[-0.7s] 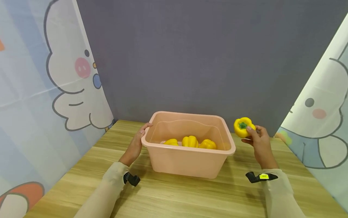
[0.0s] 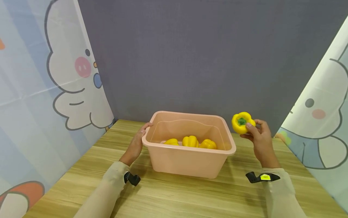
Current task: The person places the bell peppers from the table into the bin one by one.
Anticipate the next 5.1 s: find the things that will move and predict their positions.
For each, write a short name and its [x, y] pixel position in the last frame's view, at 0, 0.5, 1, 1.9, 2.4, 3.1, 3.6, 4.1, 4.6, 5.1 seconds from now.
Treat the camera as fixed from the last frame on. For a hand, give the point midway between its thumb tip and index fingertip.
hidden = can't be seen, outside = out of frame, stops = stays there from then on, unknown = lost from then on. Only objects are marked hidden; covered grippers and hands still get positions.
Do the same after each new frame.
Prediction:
yellow bell pepper: [243, 123] [241, 121] [236, 122] [229, 124] [224, 126] [221, 127] [221, 125] [217, 124] [214, 127] [208, 131]
right hand: [253, 124] [251, 122] [246, 122] [237, 123] [233, 125] [229, 127] [229, 124] [225, 121] [219, 123] [212, 127]

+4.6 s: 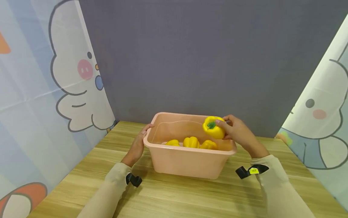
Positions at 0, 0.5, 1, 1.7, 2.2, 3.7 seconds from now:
yellow bell pepper: [214, 127] [209, 132] [207, 132] [202, 133] [196, 135] hidden
right hand: [220, 124] [212, 128] [207, 128] [201, 130] [195, 132] [187, 129]

